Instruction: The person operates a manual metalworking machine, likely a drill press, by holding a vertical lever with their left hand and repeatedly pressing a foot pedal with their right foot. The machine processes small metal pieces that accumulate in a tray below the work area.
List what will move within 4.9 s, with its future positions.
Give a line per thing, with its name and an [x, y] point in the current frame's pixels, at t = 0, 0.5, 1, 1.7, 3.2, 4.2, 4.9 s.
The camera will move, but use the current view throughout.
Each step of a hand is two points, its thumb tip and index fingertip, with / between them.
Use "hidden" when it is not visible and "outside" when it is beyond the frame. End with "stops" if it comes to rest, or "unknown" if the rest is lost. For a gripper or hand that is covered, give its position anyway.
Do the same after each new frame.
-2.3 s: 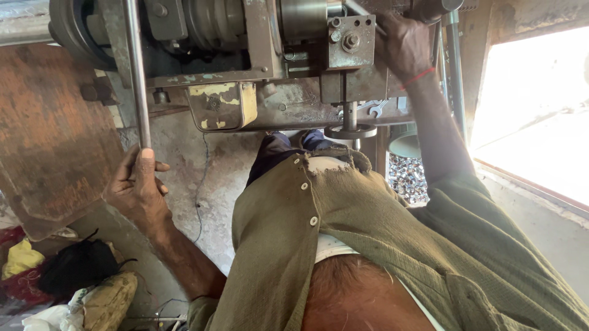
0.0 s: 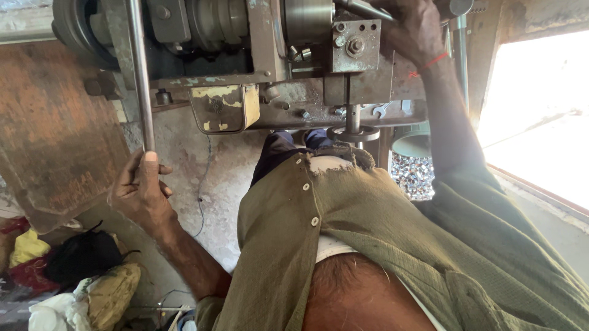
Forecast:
long steel lever: [142, 75] [134, 80] [142, 84] [134, 83] [115, 104] [106, 72] [86, 74]
short steel rod: [370, 10] [396, 30] [395, 33] [387, 37] [396, 129] hidden hidden
left hand: [150, 155]/[144, 149] [146, 155]/[142, 152] [149, 158]/[146, 154] [146, 159]/[143, 157] [79, 209]/[99, 196] [32, 209]/[57, 201] outside/[24, 211]
right hand: [379, 13]/[378, 7] [386, 7]/[394, 25] [395, 11]/[390, 20] [381, 21]/[376, 24] [386, 140]/[383, 145] [330, 145]/[333, 143] [320, 152]/[326, 143]

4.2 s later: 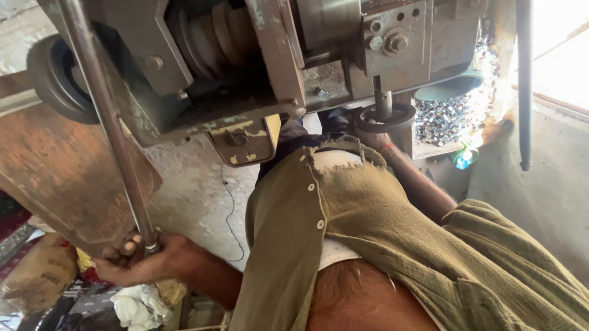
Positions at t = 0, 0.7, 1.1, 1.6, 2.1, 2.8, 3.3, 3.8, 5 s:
long steel lever: [109, 120] [92, 122] [91, 121] [77, 116] [80, 120] [92, 122] [89, 123] [82, 119] [84, 116]
left hand: [93, 268]/[110, 254] [65, 283]/[87, 267] [52, 280]/[83, 266] [50, 279]/[81, 269] [51, 278]/[75, 264] [60, 273]/[89, 262] [62, 275]/[82, 262] [62, 275]/[82, 263] [58, 275]/[87, 263]
right hand: [350, 123]/[353, 118] [340, 133]/[345, 121] [345, 141]/[344, 139] [356, 131]/[356, 130] [394, 137]/[389, 142] [386, 132]/[374, 142] [420, 125]/[388, 134] [427, 119]/[394, 130] [379, 133]/[373, 143]

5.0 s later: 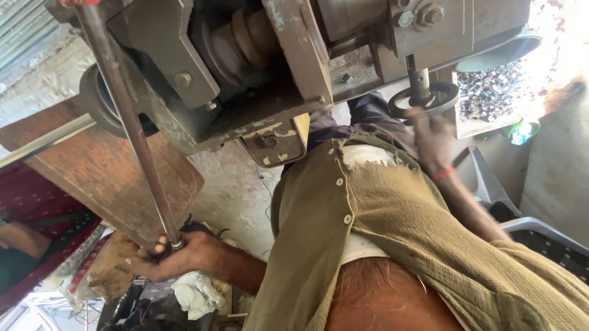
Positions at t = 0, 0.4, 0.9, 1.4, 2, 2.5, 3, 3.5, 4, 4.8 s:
left hand: [128, 266]/[149, 256] [123, 265]/[141, 254] [141, 270]/[154, 251] [119, 267]/[138, 254] [121, 268]/[141, 256] [122, 268]/[140, 256] [120, 267]/[138, 253] [139, 269]/[153, 254] [118, 269]/[137, 256] [121, 266]/[138, 254]
right hand: [419, 114]/[412, 124] [423, 124]/[416, 123] [403, 109]/[409, 105] [406, 112]/[404, 105] [470, 98]/[432, 118] [479, 89]/[447, 121] [403, 105]/[401, 109] [421, 108]/[423, 102] [429, 109]/[429, 104] [478, 92]/[439, 110]

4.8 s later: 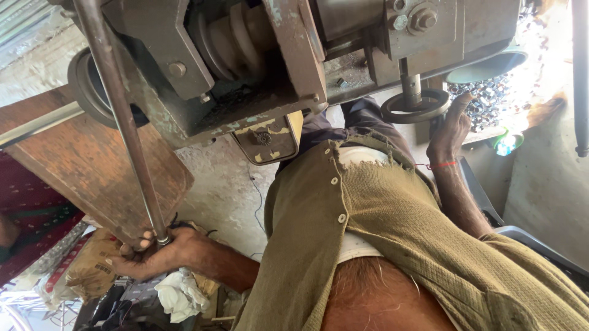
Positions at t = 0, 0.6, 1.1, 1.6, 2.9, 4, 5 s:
right hand: [472, 98]/[434, 115] [438, 105]/[422, 128] [408, 129]/[404, 131] [385, 119]/[387, 119] [472, 91]/[442, 124] [393, 114]/[395, 110] [468, 98]/[434, 117]

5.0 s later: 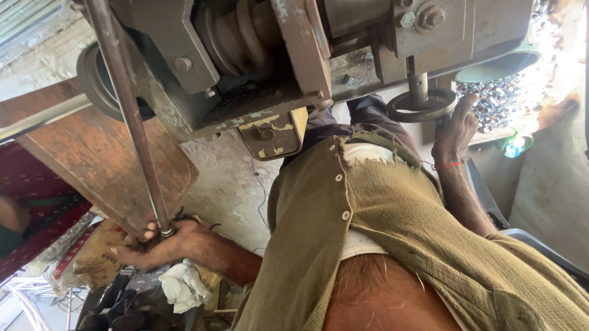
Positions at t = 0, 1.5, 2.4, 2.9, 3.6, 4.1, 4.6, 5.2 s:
long steel lever: [131, 114] [132, 115] [129, 113] [129, 115] [149, 132] [148, 127] [135, 119] [134, 119]
right hand: [476, 97]/[440, 117] [402, 115]/[403, 113] [474, 94]/[439, 114] [475, 96]/[445, 126] [407, 123]/[405, 122] [414, 127]/[412, 118] [445, 111]/[423, 120] [483, 97]/[452, 127]

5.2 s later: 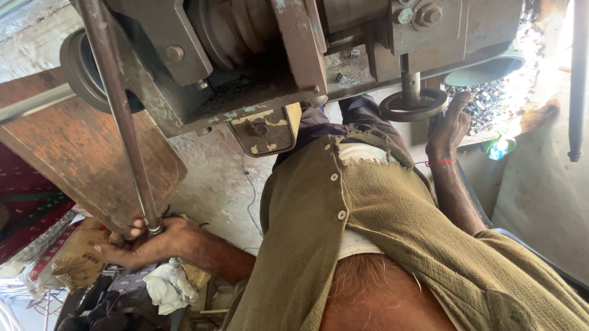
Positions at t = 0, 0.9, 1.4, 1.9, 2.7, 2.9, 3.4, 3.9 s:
right hand: [472, 95]/[442, 125] [385, 119]/[386, 118] [421, 116]/[415, 114] [453, 99]/[423, 109] [412, 119]/[406, 127] [392, 111]/[394, 108] [407, 114]/[406, 109] [411, 112]/[409, 102]

